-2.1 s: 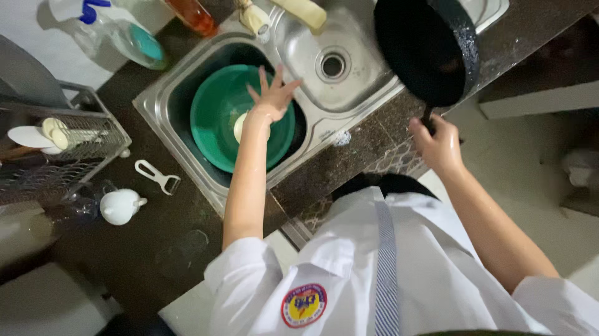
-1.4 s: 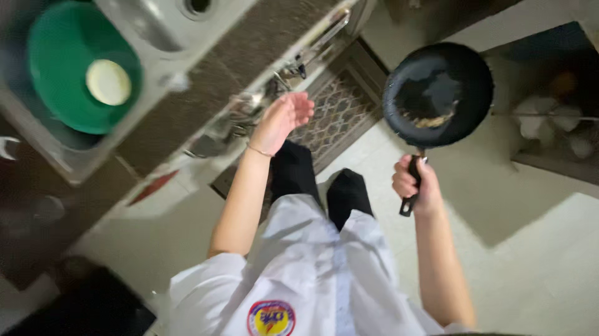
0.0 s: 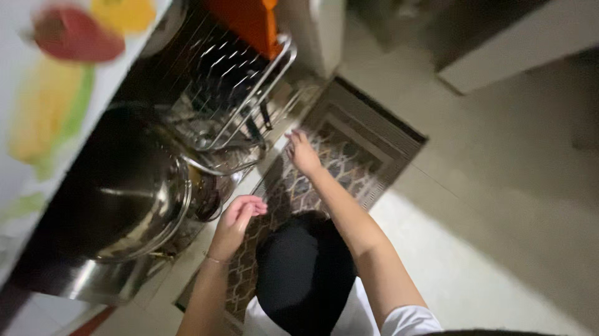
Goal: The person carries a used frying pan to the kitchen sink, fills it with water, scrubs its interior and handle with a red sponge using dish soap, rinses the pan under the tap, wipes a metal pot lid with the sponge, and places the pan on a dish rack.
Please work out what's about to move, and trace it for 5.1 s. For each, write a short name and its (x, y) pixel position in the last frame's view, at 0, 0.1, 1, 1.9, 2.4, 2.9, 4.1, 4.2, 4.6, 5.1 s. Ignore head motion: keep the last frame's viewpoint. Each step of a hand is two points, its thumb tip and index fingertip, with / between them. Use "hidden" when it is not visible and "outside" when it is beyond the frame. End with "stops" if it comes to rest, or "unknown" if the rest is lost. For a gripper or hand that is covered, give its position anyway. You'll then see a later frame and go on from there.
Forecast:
left hand: (251, 203)/(260, 199) (260, 200)/(269, 196) (397, 97)/(412, 109) unknown
right hand: (283, 143)/(280, 124) (294, 152)/(292, 134) outside unknown

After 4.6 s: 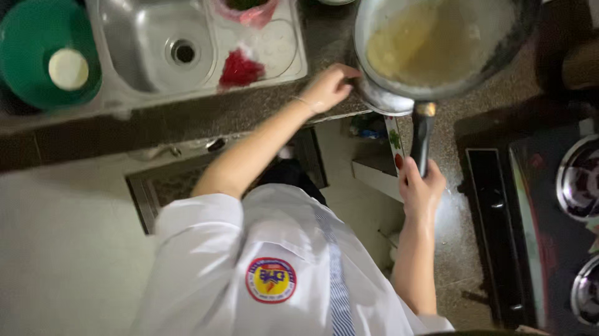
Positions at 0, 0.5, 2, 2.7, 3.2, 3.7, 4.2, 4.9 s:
large frying pan with worn grey interior and black handle: (444, 33) outside outside outside outside outside outside outside
left hand: (347, 87)/(356, 68) (171, 82)/(170, 69) (135, 101)/(136, 94) (140, 92)/(141, 85) (135, 94)/(135, 86) (232, 54)/(240, 45) outside outside
right hand: (408, 159)/(409, 169) (352, 76)/(358, 82) (324, 35)/(333, 13) (323, 27)/(332, 3) (323, 20)/outside (316, 19)/outside (312, 22)/(324, 3) (306, 26)/(329, 22)

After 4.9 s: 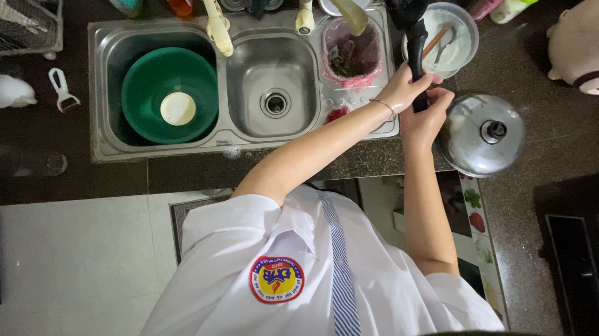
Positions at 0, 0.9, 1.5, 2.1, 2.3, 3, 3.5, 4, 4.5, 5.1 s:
large frying pan with worn grey interior and black handle: (407, 11) (403, 12) (381, 30) (373, 38) (375, 36) (376, 39) (382, 36) outside (372, 47) (294, 119)
left hand: (438, 70)/(435, 75) (425, 86)/(408, 77) (285, 122)/(287, 120) (264, 133)/(268, 132) (263, 137)/(267, 135) (265, 145)/(268, 144) (269, 148)/(272, 147) (267, 155)/(269, 154) (256, 158)/(257, 156) (207, 160)/(206, 158)
right hand: (408, 93)/(431, 93) (393, 93)/(402, 92) (376, 111)/(384, 115) (372, 112)/(382, 117) (374, 109)/(384, 111) (381, 111)/(390, 115) (382, 112)/(390, 117) (409, 96)/(414, 110) (414, 167)/(418, 174) (362, 179)/(372, 186)

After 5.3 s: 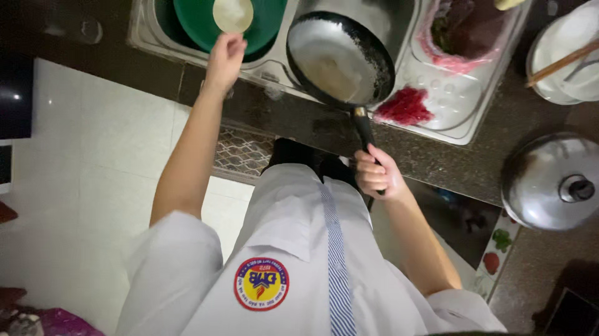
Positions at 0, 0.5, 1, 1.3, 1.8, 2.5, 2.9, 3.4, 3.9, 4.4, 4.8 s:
large frying pan with worn grey interior and black handle: (340, 61) (337, 47) (344, 32) (344, 32) (350, 34) stops
right hand: (372, 146)/(376, 162) (302, 88)/(295, 102) (267, 36)/(258, 68) (327, 13)/(322, 19) (342, 69)/(343, 59) (337, 48)/(332, 38) (345, 17)/(341, 0) (338, 12)/outside (342, 29)/(342, 17) (329, 42)/(329, 34) (318, 80)/(316, 73)

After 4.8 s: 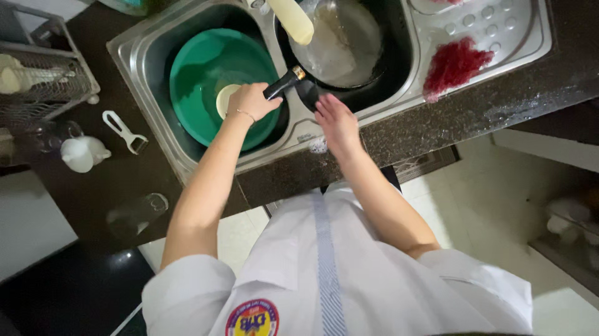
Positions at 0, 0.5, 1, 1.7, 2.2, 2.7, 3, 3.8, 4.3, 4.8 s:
large frying pan with worn grey interior and black handle: (337, 42) (345, 68) (346, 87) (328, 89) (324, 80) (328, 63) (315, 63) (275, 66) (278, 69) (337, 97)
left hand: (281, 102)/(267, 100) (276, 125)/(263, 127) (270, 150)/(256, 150) (259, 166)/(239, 165) (254, 165)/(236, 162) (254, 154)/(237, 149) (247, 155)/(229, 151) (242, 120)/(239, 92) (242, 120)/(238, 88) (255, 174)/(261, 144)
right hand: (338, 99)/(329, 93) (387, 120)/(376, 114) (404, 115)/(394, 115) (384, 120)/(376, 119) (376, 117)/(374, 114) (380, 96)/(383, 96) (365, 97)/(363, 96) (316, 107)/(308, 101) (320, 107)/(313, 101) (389, 126)/(398, 108)

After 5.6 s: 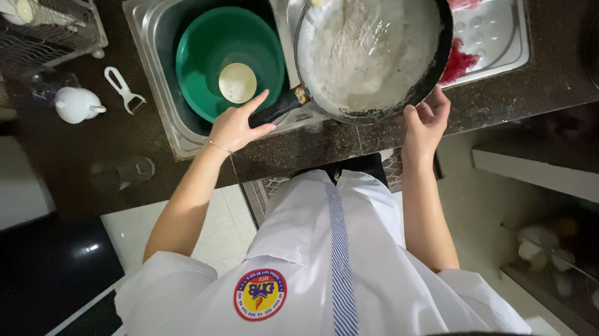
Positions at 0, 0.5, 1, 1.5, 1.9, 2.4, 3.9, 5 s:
large frying pan with worn grey interior and black handle: (373, 49) (336, 34) (326, 49) (357, 55) (358, 52) (380, 26) (389, 37) (350, 39)
left hand: (273, 127)/(269, 95) (255, 116)/(239, 106) (249, 129)/(232, 118) (273, 134)/(258, 124) (285, 139)/(271, 134) (324, 122)/(327, 138) outside (320, 137)/(318, 138)
right hand: (408, 108)/(433, 86) (372, 85)/(390, 64) (364, 98)/(380, 79) (393, 109)/(413, 89) (408, 93)/(423, 74) (384, 68)/(386, 67) (374, 129)/(384, 122) (332, 96)/(328, 105)

